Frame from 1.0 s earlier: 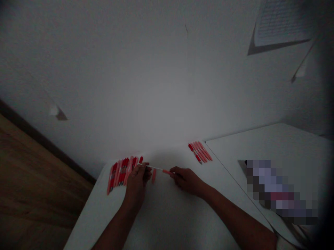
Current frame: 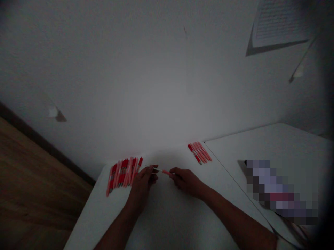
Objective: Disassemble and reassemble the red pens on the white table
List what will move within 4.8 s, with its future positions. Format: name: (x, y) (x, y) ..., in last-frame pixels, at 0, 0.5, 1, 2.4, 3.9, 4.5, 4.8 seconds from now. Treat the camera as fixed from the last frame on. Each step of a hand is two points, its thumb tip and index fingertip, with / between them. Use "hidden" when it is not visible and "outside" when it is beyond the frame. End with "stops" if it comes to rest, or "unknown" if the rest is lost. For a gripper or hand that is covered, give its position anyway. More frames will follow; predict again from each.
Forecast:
pink pen upper barrel: (170, 174) (170, 174) (170, 174) (169, 173) (171, 173) (171, 170) (175, 164)
thin white ink refill: (159, 171) (160, 170) (161, 171) (159, 171) (161, 171) (162, 166) (167, 157)
left hand: (153, 167)/(156, 166) (156, 168)/(156, 169) (155, 168)/(156, 171) (154, 168)/(155, 171) (157, 170)/(157, 171) (157, 168)/(159, 169) (170, 182)/(172, 181)
right hand: (171, 176)/(169, 176) (172, 177)/(173, 179) (172, 176)/(172, 179) (172, 175)/(171, 177) (172, 176)/(173, 179) (172, 171)/(173, 177) (175, 165)/(176, 172)

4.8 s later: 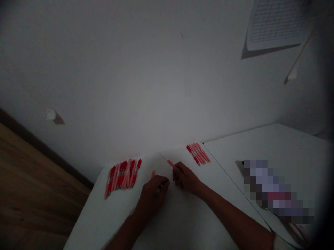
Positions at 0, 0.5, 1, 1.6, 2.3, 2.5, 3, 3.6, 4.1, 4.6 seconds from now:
pink pen upper barrel: (173, 166) (178, 161) (176, 162) (175, 164) (173, 166) (171, 169) (169, 172) stops
thin white ink refill: (165, 159) (172, 153) (170, 153) (168, 155) (165, 160) (162, 164) (159, 169) stops
left hand: (168, 184)/(171, 183) (178, 195)/(185, 189) (175, 193)/(180, 193) (169, 194)/(175, 190) (168, 184)/(171, 184) (155, 171)/(157, 170) (145, 166)/(147, 166) (148, 167)/(149, 166) (147, 166)/(148, 166) (150, 168)/(150, 168)
right hand: (174, 167)/(174, 174) (178, 162)/(178, 168) (177, 164)/(177, 169) (176, 165)/(176, 171) (174, 168)/(174, 173) (173, 170)/(172, 175) (171, 173)/(169, 175) stops

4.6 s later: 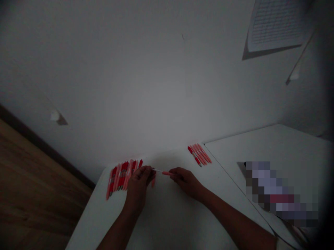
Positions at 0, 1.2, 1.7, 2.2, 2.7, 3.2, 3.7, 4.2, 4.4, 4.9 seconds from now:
pink pen front grip: (153, 181) (153, 177) (155, 170) (147, 167) (147, 167) (151, 169) (154, 171) (157, 171) stops
thin white ink refill: (160, 172) (165, 165) (165, 164) (162, 170) (161, 170) (161, 172) (161, 173) hidden hidden hidden
small metal pen spring: (154, 169) (160, 161) (160, 161) (156, 167) (155, 168) hidden hidden hidden hidden hidden
left hand: (151, 168)/(151, 168) (156, 175)/(154, 171) (157, 173)/(153, 170) (139, 164)/(139, 162) (140, 165)/(139, 162) (144, 166)/(145, 164) (148, 167)/(148, 165) (154, 169)/(153, 168) (153, 170)/(153, 169) (155, 170)/(157, 168)

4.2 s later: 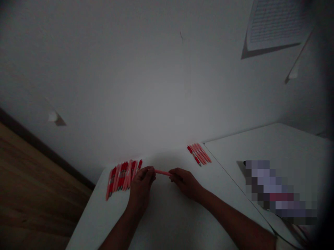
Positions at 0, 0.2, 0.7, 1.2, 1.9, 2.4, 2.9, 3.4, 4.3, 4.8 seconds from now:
right hand: (172, 177)/(168, 176) (172, 178)/(168, 176) (172, 178)/(167, 177) (174, 177)/(173, 171) (172, 176)/(172, 169) (173, 173)/(171, 170) (173, 172)/(172, 175) (173, 173)/(171, 173) (173, 176)/(170, 168) (172, 176)/(170, 172)

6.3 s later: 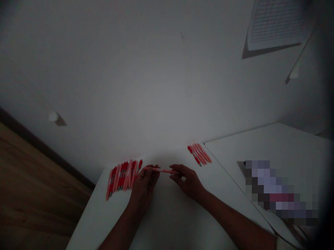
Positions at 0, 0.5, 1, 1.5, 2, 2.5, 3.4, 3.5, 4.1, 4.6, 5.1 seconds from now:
pink pen upper barrel: (169, 172) (169, 172) (169, 172) (177, 166) (167, 177) (149, 180) (147, 185) (147, 185) (147, 185) (147, 184) (148, 180)
pink pen front grip: (154, 169) (155, 170) (155, 170) (161, 174) (166, 200) (159, 198) (157, 201) (157, 202) (156, 202) (157, 202) (159, 198)
left hand: (151, 169)/(151, 168) (152, 169)/(152, 168) (152, 168)/(152, 168) (162, 175)/(162, 173) (164, 175)/(166, 170) (145, 168)/(150, 173) (144, 172)/(146, 181) (145, 173)/(146, 181) (145, 173)/(145, 182) (145, 173)/(145, 182) (146, 170)/(150, 175)
right hand: (172, 176)/(170, 168) (172, 178)/(170, 172) (172, 177)/(170, 172) (172, 172)/(170, 168) (165, 191)/(165, 195) (164, 197)/(162, 203) (160, 205)/(164, 213) (160, 204)/(165, 213) (160, 204)/(164, 213) (159, 204)/(164, 213) (160, 205)/(164, 206)

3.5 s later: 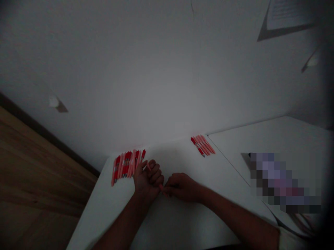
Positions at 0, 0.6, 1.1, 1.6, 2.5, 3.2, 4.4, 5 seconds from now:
pink pen upper barrel: (151, 172) (151, 172) (151, 171) (153, 167) (178, 136) (191, 143) stops
pink pen front grip: (161, 187) (161, 188) (162, 188) (164, 184) (189, 149) (197, 153) stops
left hand: (149, 160)/(150, 168) (150, 161)/(149, 169) (150, 161)/(149, 169) (150, 158)/(155, 162) (158, 160)/(162, 160) (160, 161)/(163, 163) (143, 163)/(142, 162) (144, 163)/(144, 160)
right hand: (164, 191)/(169, 198) (164, 190)/(168, 198) (164, 190)/(168, 198) (164, 191)/(168, 192) (190, 149)/(189, 150) (198, 152)/(199, 152) (174, 171)/(176, 175) (170, 172)/(173, 176)

